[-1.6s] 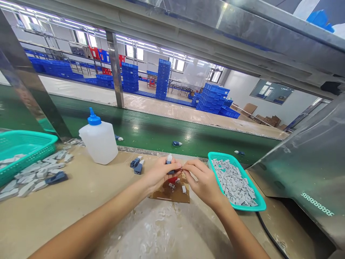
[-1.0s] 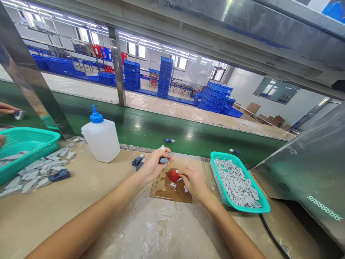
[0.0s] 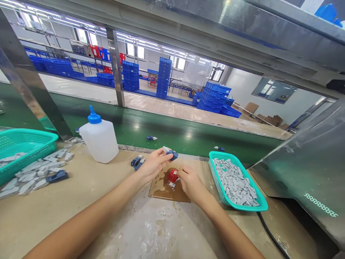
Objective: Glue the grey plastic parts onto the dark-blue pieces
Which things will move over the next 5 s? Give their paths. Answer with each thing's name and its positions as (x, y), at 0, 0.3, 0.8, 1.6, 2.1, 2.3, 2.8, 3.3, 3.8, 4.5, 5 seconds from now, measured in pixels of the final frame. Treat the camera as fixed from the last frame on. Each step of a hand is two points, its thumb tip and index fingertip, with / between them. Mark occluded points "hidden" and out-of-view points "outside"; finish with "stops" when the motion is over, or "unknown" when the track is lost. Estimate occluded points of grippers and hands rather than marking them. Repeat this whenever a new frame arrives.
white glue bottle with blue nozzle: (100, 140) (100, 140) (100, 140) (100, 140) (100, 140) (100, 140) (100, 140) (100, 140) (100, 140) (99, 139) (135, 177)
dark-blue piece with grey tip: (171, 153) (173, 157) (177, 161) (167, 143) (127, 136) stops
dark-blue piece with grey tip: (151, 137) (151, 137) (151, 137) (151, 137) (114, 129) (126, 128) (153, 127) hidden hidden (125, 156) (125, 156)
dark-blue piece with grey tip: (219, 148) (219, 148) (219, 148) (219, 148) (219, 148) (219, 148) (219, 148) (177, 139) (154, 159) (143, 162) (143, 162)
small grey plastic part: (176, 173) (177, 171) (181, 164) hidden hidden hidden hidden hidden hidden hidden hidden
small grey plastic part: hidden hidden hidden hidden hidden hidden hidden (215, 160) (219, 153) (209, 155) (209, 157)
left hand: (175, 155)/(171, 151) (178, 161)/(174, 155) (181, 166)/(178, 161) (167, 150)/(168, 138) (136, 132)/(129, 131) (132, 134)/(130, 133) (151, 130)/(149, 131) (166, 141)/(170, 136) (148, 160)/(151, 157) (107, 143)/(85, 128) (124, 192)/(130, 171)
right hand: (181, 174)/(176, 181) (181, 173)/(177, 176) (185, 166)/(181, 166) (214, 160)/(208, 154) (221, 169)/(215, 170) (221, 170)/(215, 170) (222, 170)/(215, 170) (218, 163)/(213, 159) (220, 155)/(217, 148) (209, 158)/(205, 153) (209, 158)/(206, 155)

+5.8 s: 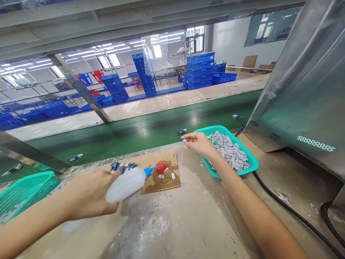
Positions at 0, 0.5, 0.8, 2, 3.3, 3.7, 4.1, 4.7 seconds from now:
white glue bottle with blue nozzle: (127, 184) (121, 178) (76, 172) (73, 166) stops
dark-blue piece with grey tip: (182, 132) (182, 132) (182, 132) (142, 137) (166, 152) (170, 151) (163, 147) (140, 142)
small grey plastic part: (185, 140) (180, 144) (160, 159) (161, 164) (153, 154) hidden hidden hidden
left hand: (113, 199)/(114, 189) (113, 191)/(116, 175) (84, 177)/(69, 173) (145, 139)/(146, 137) (148, 160)/(150, 154) (149, 155)/(151, 152) (152, 145)/(151, 141) (158, 135)/(160, 130)
right hand: (187, 143)/(180, 140) (184, 147)/(178, 146) (165, 161)/(160, 162) (165, 164)/(161, 168) (157, 156)/(153, 156) (156, 160)/(148, 155) (175, 143)/(168, 136) (211, 145)/(207, 148)

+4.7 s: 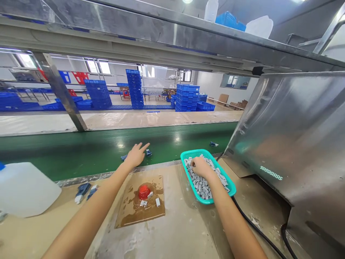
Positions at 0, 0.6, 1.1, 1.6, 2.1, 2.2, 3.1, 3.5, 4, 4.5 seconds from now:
dark-blue piece with grey tip: (148, 153) (123, 163) (115, 185) (99, 186) (112, 179) (112, 177) (112, 185) (118, 182) (128, 162) (116, 162)
small grey plastic part: hidden (185, 158) (142, 180) (142, 189) (141, 186) (140, 188) (144, 176) hidden hidden hidden
left hand: (145, 154)/(148, 147) (127, 161)/(129, 156) (142, 179)/(143, 169) (124, 176)/(124, 166) (130, 172)/(130, 165) (131, 171)/(130, 164) (138, 181)/(142, 174) (143, 175)/(145, 167) (134, 160)/(133, 155) (136, 158)/(142, 145)
right hand: (197, 168)/(193, 171) (186, 158)/(182, 159) (144, 182)/(141, 183) (146, 188)/(143, 193) (145, 187)/(141, 191) (144, 187)/(140, 192) (148, 178)/(144, 178) (146, 181)/(139, 180) (188, 160)/(185, 157) (196, 168)/(191, 167)

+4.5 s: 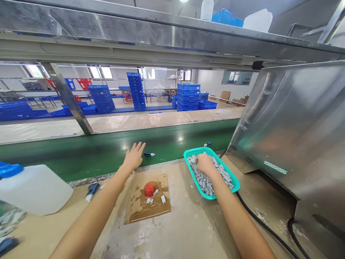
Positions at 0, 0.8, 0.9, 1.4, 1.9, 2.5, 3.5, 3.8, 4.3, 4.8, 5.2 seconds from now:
dark-blue piece with grey tip: (123, 162) (100, 164) (100, 164) (100, 164) (100, 164) (100, 164) hidden hidden hidden hidden hidden
dark-blue piece with grey tip: (149, 154) (134, 180) (131, 181) (132, 175) (125, 170) (128, 168) (130, 165) (129, 168) (137, 174) (136, 173) (130, 160)
small grey plastic part: hidden (149, 178) (147, 179) (149, 179) (152, 180) (149, 187) (147, 181) (150, 171) (149, 173) hidden hidden
left hand: (140, 158)/(146, 146) (148, 174)/(149, 175) (147, 175)/(153, 174) (149, 178)/(150, 178) (138, 165)/(139, 166) (135, 167)/(137, 160) (136, 164)/(139, 161) (144, 168)/(145, 167) (149, 179)/(150, 172) (148, 169)/(152, 164) (137, 161)/(137, 152)
right hand: (200, 165)/(194, 165) (152, 177)/(150, 175) (150, 180)/(145, 179) (148, 179)/(150, 180) (154, 183)/(153, 184) (154, 186)/(150, 192) (151, 181)/(148, 185) (154, 174)/(151, 174) (153, 176)/(150, 176) (152, 179)/(143, 175) (193, 160)/(188, 155)

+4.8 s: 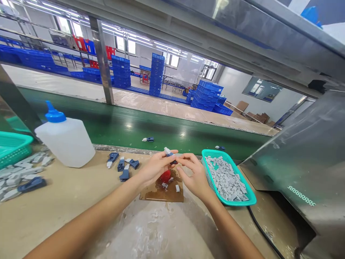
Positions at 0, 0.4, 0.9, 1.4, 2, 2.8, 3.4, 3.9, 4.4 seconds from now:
dark-blue piece with grey tip: (171, 156) (157, 142) (135, 139) (135, 139) (135, 139) (135, 139) (135, 139) (135, 139) hidden
dark-blue piece with grey tip: (148, 140) (148, 140) (140, 138) (158, 140) (161, 155) (158, 148) (164, 150) (170, 155) (173, 157)
small grey plastic part: hidden hidden hidden (198, 155) (180, 161) (169, 172) (167, 170) (175, 161) (177, 159)
left hand: (176, 156)/(178, 152) (160, 144)/(159, 136) (138, 140)/(140, 135) (158, 143)/(160, 143) (182, 158)/(179, 156) (161, 151)/(161, 145) (170, 152)/(169, 148) (173, 161)/(173, 155) (178, 163)/(175, 158)
right hand: (179, 166)/(172, 160) (212, 160)/(207, 154) (215, 169)/(207, 165) (198, 156)/(195, 152) (185, 162)/(180, 162) (172, 174)/(168, 176) (173, 172)/(167, 174) (180, 165)/(176, 167) (181, 164)/(176, 161)

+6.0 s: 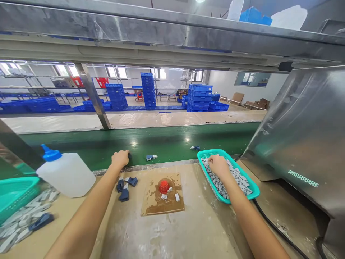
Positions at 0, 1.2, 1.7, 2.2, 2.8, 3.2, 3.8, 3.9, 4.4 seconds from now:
dark-blue piece with grey tip: (128, 155) (162, 171) (159, 163) (155, 166) (151, 163) (163, 167) (164, 166) (164, 165) (150, 155)
small grey plastic part: hidden (168, 176) (165, 183) (163, 181) (166, 172) (170, 167) hidden hidden hidden
left hand: (132, 156)/(132, 154) (167, 177)/(168, 177) (162, 166)/(163, 165) (158, 164)/(160, 160) (158, 158)/(157, 164) (165, 171)/(166, 166) (169, 166)/(170, 162) (168, 166)/(169, 160) (147, 153)/(147, 149)
right hand: (211, 163)/(206, 165) (173, 176)/(169, 180) (170, 183)/(165, 188) (168, 182)/(164, 187) (171, 175)/(167, 179) (174, 169)/(171, 168) (172, 174)/(166, 171) (177, 168)/(171, 162) (211, 167)/(203, 167)

